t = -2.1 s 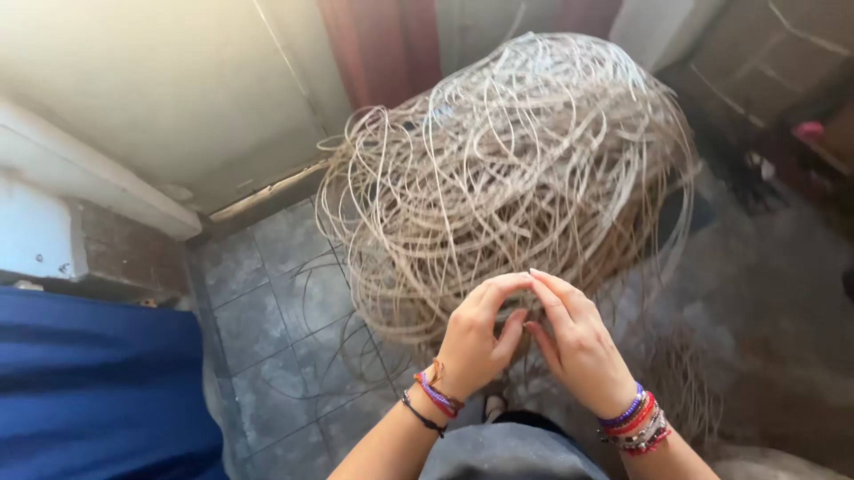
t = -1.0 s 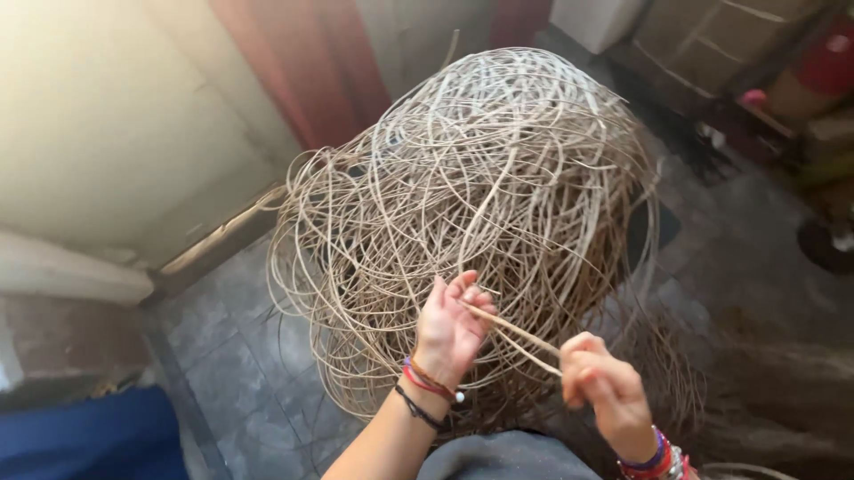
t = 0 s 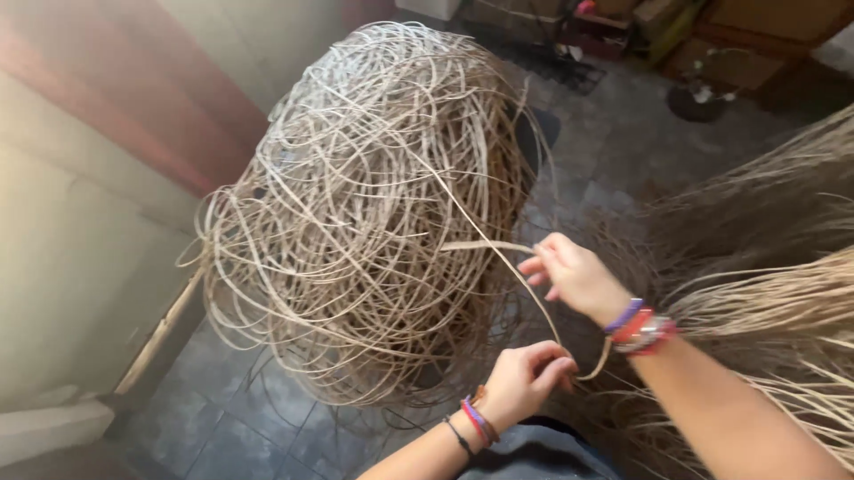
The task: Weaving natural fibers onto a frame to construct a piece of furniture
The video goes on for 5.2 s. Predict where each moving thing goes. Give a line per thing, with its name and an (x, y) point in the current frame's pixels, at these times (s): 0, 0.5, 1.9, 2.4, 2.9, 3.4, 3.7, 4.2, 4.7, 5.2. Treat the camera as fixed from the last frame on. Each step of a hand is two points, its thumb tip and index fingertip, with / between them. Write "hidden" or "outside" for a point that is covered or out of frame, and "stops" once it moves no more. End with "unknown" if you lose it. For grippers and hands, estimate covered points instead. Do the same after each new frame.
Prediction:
tan fiber strand: (587, 373) (582, 302) (529, 247) (509, 249) (512, 255) (506, 231) (551, 285) (582, 321) (618, 428) outside
left hand: (571, 362)/(573, 372) (512, 252)/(529, 242) (587, 341)/(583, 358) (540, 285)/(550, 304) (437, 195)/(450, 195) (547, 314)/(552, 311) (467, 206)/(487, 216) (578, 295)/(614, 306) (641, 391)/(666, 428) outside
right hand: (539, 250)/(535, 261) (617, 325)/(610, 319) (547, 254)/(537, 258) (528, 248)/(523, 252) (552, 287)/(546, 295) (525, 247)/(527, 260) (600, 317)/(603, 331) (588, 340)/(581, 356) (611, 447)/(603, 456) outside

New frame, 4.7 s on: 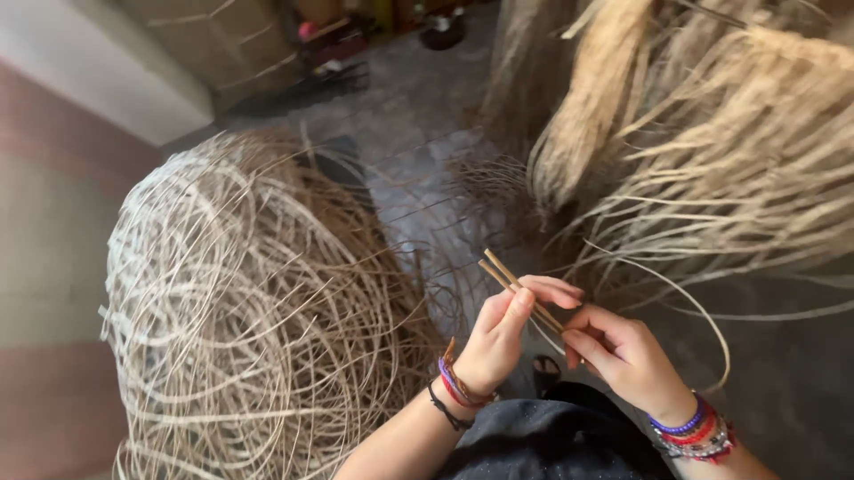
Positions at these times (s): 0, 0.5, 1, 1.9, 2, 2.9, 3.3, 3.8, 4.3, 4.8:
tan fiber strand: (550, 324) (785, 347) outside outside outside outside outside outside outside outside
left hand: (525, 292)/(568, 297) (714, 407)/(770, 336) outside (845, 286)/(831, 276) outside outside outside outside outside outside
right hand: (566, 336)/(567, 348) (732, 390)/(716, 391) outside outside outside outside outside outside outside outside

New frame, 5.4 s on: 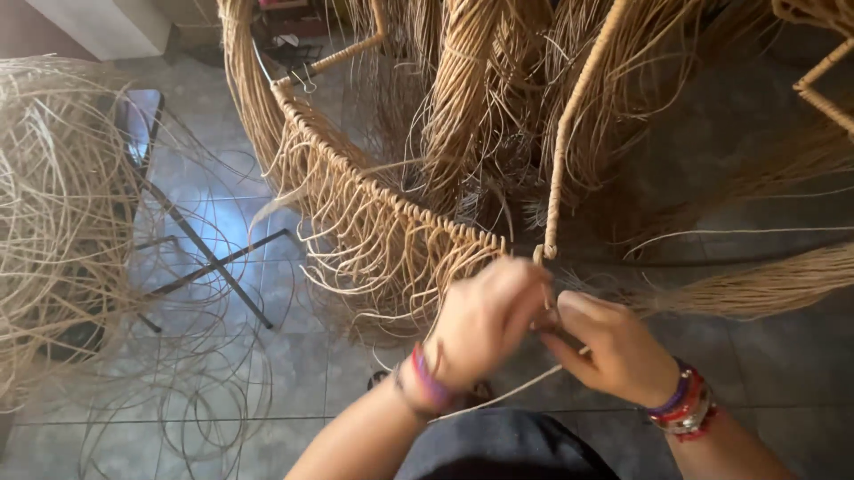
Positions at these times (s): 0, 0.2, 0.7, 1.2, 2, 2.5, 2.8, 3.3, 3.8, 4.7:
tan fiber strand: (547, 300) (565, 282) (545, 302) (542, 301) (539, 303) (529, 299) (516, 294) (502, 252) (505, 254) (502, 265)
left hand: (552, 302)/(544, 294) (550, 253)/(529, 257) (519, 345)/(540, 319) (490, 306)/(487, 267) (392, 271)/(398, 249) (466, 296)/(489, 278) (409, 278)/(398, 251) (465, 288)/(497, 295) (459, 163)/(457, 211) (488, 332)/(501, 360)
right hand: (548, 333)/(551, 334) (565, 301)/(568, 281) (555, 308)/(544, 318) (550, 310)/(539, 320) (544, 332)/(528, 342) (523, 333)/(507, 345) (515, 325)/(499, 341) (500, 319)/(497, 316) (521, 314)/(512, 295) (496, 341)/(491, 314)

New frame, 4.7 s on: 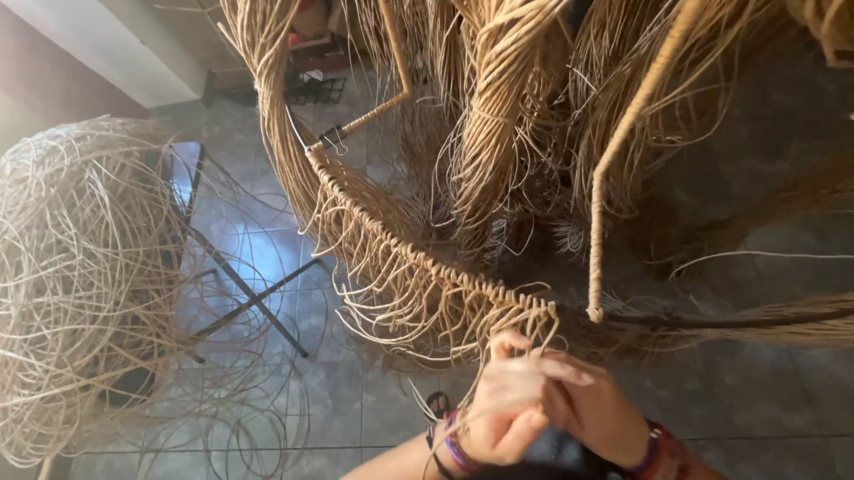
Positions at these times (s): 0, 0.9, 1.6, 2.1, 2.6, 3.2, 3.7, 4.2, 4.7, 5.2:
tan fiber strand: (544, 331) (529, 317) (489, 350) stops
tan fiber strand: hidden hidden hidden hidden hidden outside (44, 368) (63, 351) (139, 331) (74, 326)
left hand: (536, 405)/(549, 427) (550, 379)/(543, 388) (292, 409)/(316, 388) (31, 425)/(44, 413) (27, 355)/(21, 343) (58, 359)/(61, 338) outside (124, 370)/(138, 376) (85, 345)/(106, 330) (143, 349)/(153, 347)
right hand: (538, 391)/(530, 361) (556, 304)/(567, 301) (311, 444)/(282, 429) (80, 447)/(47, 435) (37, 355)/outside outside (92, 357)/(112, 368) (47, 362)/(55, 364) (161, 319)/(167, 336) (73, 327)/(79, 341)

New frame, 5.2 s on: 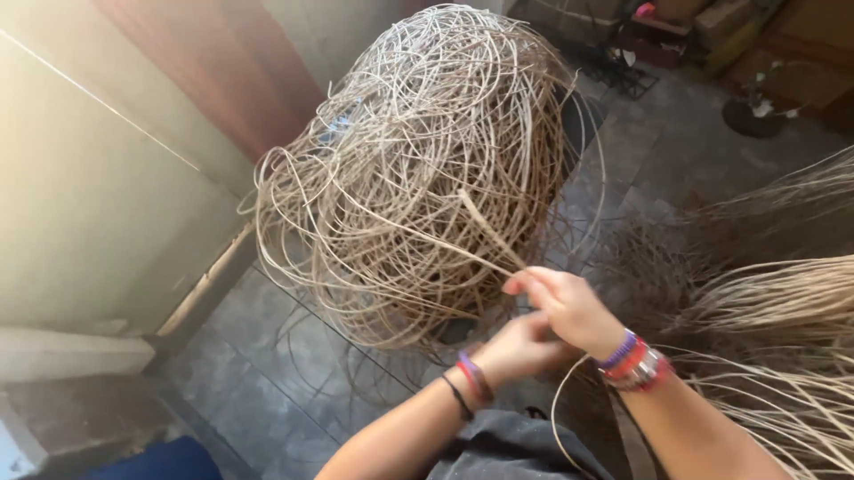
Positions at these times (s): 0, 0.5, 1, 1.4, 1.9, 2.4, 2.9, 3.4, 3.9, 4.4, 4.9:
tan fiber strand: (507, 273) (522, 267) (479, 257) (490, 276) (497, 292) (510, 309) (569, 277) (621, 389) outside outside outside
left hand: (567, 347)/(568, 346) (499, 260)/(516, 274) (442, 222)/(457, 228) (448, 237)/(462, 246) (467, 255)/(487, 271) (458, 237)/(476, 248) (552, 338)/(569, 332) (615, 298)/(627, 327) outside outside outside
right hand: (527, 285)/(511, 294) (539, 297)/(529, 291) (508, 287)/(497, 279) (523, 303)/(508, 295) (516, 320)/(505, 302) (546, 342)/(535, 341) (569, 297)/(551, 317) (663, 459)/(637, 429) outside outside outside

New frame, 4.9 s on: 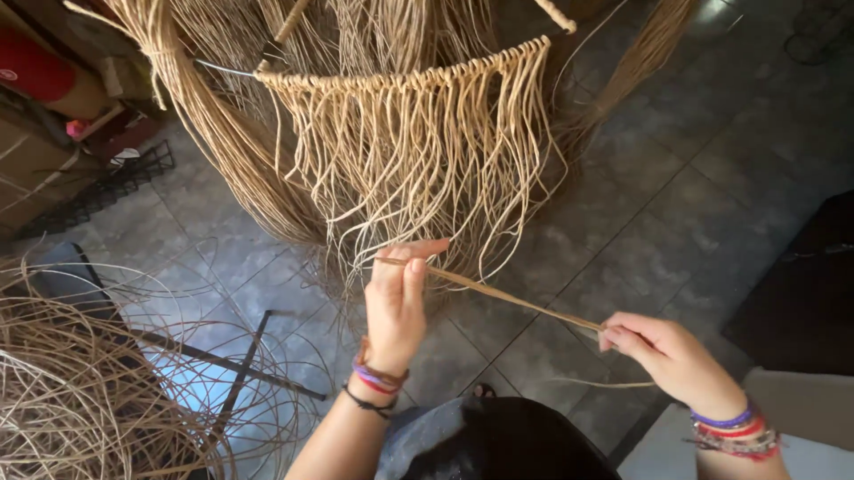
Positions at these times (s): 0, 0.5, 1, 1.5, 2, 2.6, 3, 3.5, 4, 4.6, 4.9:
tan fiber strand: (527, 304) (568, 334) (563, 335) (533, 300) (522, 236) (558, 176) (580, 151) (569, 153) (604, 82) (521, 77) (554, 99)
left hand: (417, 258)/(443, 251) (565, 346)/(560, 318) (568, 357)/(546, 290) (518, 324)/(503, 263) (499, 262)/(490, 210) (562, 191)/(544, 163) (549, 184)/(555, 163) (529, 181)/(538, 159) (609, 127)/(606, 101) (554, 105)/(514, 90) (566, 119)/(572, 125)
right hand: (610, 333)/(604, 354) (574, 335)/(577, 341) (590, 335)/(594, 338) (564, 300)/(569, 301) (561, 240)/(565, 244) (574, 170)/(586, 173) (608, 139)/(627, 148) (596, 141)/(612, 141) (633, 60)/(605, 58) (550, 59)/(533, 59) (586, 99)/(566, 77)

